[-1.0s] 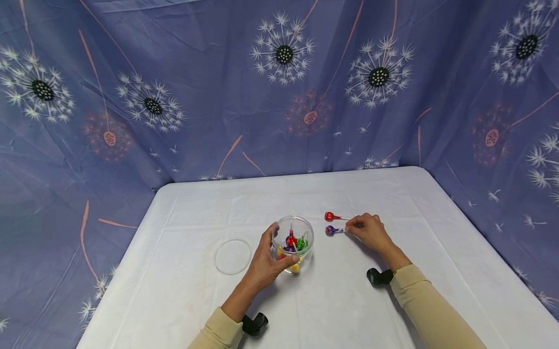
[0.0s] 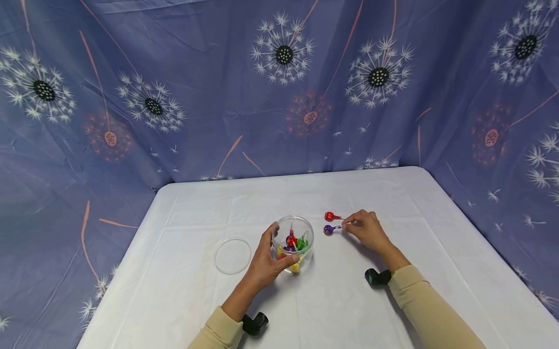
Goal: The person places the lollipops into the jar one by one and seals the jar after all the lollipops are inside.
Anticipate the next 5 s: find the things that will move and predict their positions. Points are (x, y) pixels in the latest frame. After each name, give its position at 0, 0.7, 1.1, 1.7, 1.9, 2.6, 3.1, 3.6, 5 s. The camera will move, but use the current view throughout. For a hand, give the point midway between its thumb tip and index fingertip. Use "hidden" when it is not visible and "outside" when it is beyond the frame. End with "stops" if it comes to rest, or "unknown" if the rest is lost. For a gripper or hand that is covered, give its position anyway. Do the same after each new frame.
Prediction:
purple lollipop: (329, 230) (336, 224) (325, 218) (299, 225) (293, 228) (283, 240) stops
right hand: (349, 227) (343, 215) (332, 208) (303, 215) (295, 218) (286, 225) (313, 207) (340, 205) (350, 219)

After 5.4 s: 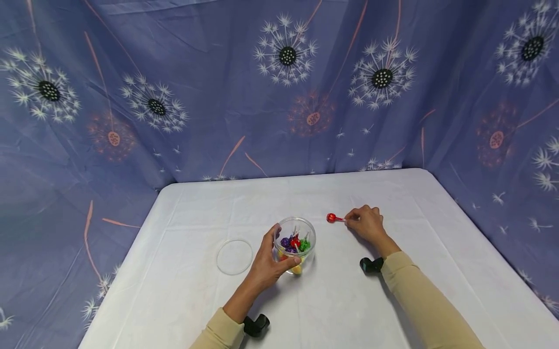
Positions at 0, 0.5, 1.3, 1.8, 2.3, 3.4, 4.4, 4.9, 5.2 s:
red lollipop: (333, 218) (332, 218) (332, 215) (314, 216) (299, 230) (294, 245) stops
right hand: (352, 222) (349, 215) (340, 206) (321, 206) (301, 220) (293, 229) (312, 239) (306, 241) (305, 241)

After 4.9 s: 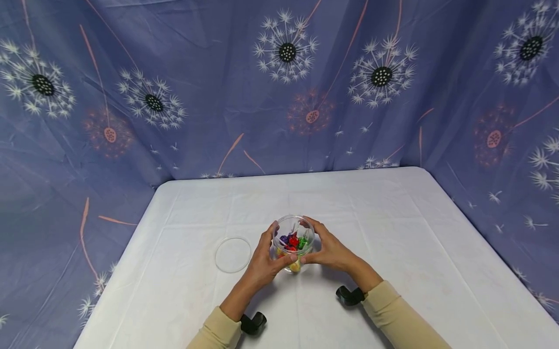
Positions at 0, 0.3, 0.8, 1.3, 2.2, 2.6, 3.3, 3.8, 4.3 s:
clear round plastic jar lid: (232, 254) (232, 254) (232, 254) (232, 254) (233, 253) (233, 253) (230, 248) (238, 238) (251, 233)
left hand: (290, 238) (287, 239) (256, 243) (237, 250) (233, 256) (233, 256) (230, 247) (240, 237) (251, 234)

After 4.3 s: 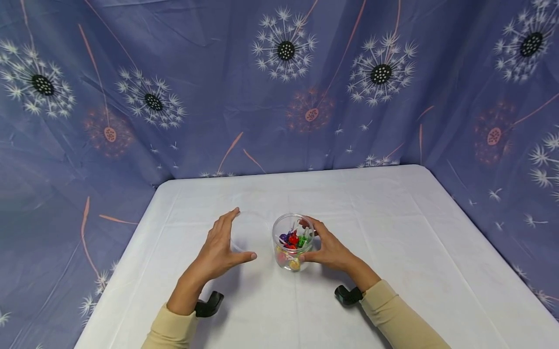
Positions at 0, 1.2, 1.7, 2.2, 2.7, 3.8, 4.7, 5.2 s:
clear round plastic jar lid: (250, 232) (271, 216) (289, 222) (293, 229) stops
left hand: (251, 232) (278, 215) (295, 220) (296, 227) (291, 234) stops

